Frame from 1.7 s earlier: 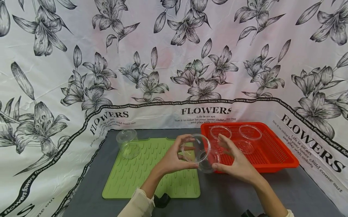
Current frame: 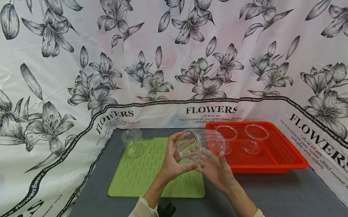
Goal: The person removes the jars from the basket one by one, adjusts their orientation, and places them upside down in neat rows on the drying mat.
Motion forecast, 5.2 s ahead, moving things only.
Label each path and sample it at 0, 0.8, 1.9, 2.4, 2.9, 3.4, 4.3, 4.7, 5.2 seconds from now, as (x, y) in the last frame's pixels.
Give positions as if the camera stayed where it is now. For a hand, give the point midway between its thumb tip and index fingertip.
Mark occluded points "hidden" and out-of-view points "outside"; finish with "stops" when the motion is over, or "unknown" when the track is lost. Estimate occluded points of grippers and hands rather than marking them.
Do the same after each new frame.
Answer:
clear plastic jar: (201, 145) (195, 146) (189, 144) (186, 143) (180, 142) (176, 141) (167, 140) (164, 140) (163, 139)
left hand: (192, 147) (185, 152) (154, 163) (141, 171) (140, 180) (140, 180) (139, 181) (139, 180) (139, 170)
right hand: (209, 146) (204, 143) (200, 141) (196, 140) (190, 139) (184, 137) (174, 134) (170, 133) (167, 133)

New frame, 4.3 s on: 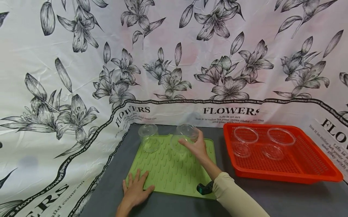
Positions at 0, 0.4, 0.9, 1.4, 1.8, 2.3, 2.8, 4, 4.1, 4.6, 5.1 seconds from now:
clear plastic jar: (184, 139) (181, 138) (179, 137) (176, 138) (175, 138) (172, 139) stops
left hand: (154, 177) (154, 176) (154, 166) (153, 160) (153, 160) stops
right hand: (191, 133) (186, 132) (183, 131) (180, 131) (179, 132) (176, 133) (176, 134) (185, 137) (187, 137) (196, 135) (204, 132)

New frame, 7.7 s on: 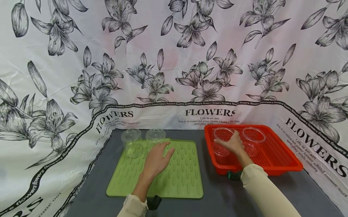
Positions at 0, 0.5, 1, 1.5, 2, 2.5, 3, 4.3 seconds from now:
clear plastic jar: (222, 142) (223, 141) (226, 139) (228, 138) (226, 136) (223, 134) (212, 135) (196, 151)
left hand: (175, 144) (179, 142) (184, 141) (188, 138) (195, 137) (196, 134) (193, 128) (197, 143)
right hand: (227, 135) (229, 135) (230, 133) (232, 131) (231, 129) (226, 127) (215, 129) (199, 145)

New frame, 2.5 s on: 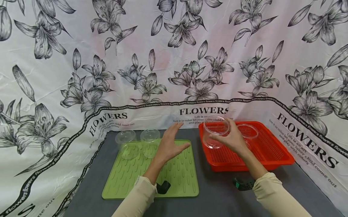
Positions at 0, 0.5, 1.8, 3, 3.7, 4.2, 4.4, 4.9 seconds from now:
clear plastic jar: (215, 132) (204, 133) (189, 149) (179, 144) (177, 141) stops
left hand: (189, 133) (186, 127) (190, 142) (175, 138) (167, 138) (168, 139) (168, 139) (169, 143)
right hand: (219, 125) (208, 127) (192, 143) (193, 141) (190, 143) (187, 143) (186, 142) (189, 139)

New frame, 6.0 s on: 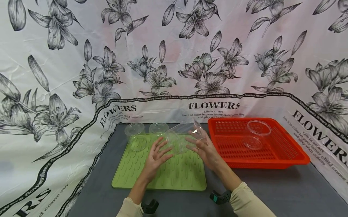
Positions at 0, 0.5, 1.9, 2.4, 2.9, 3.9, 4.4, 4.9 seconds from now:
left hand: (168, 145) (150, 143) (142, 159) stops
right hand: (198, 131) (201, 130) (191, 129) (188, 131) (187, 130) (188, 132) stops

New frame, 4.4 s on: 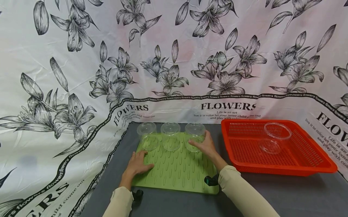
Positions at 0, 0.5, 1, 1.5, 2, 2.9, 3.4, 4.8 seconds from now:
right hand: (199, 134) (201, 135) (205, 130) (215, 123) (228, 121) (272, 122) (278, 123) (282, 130)

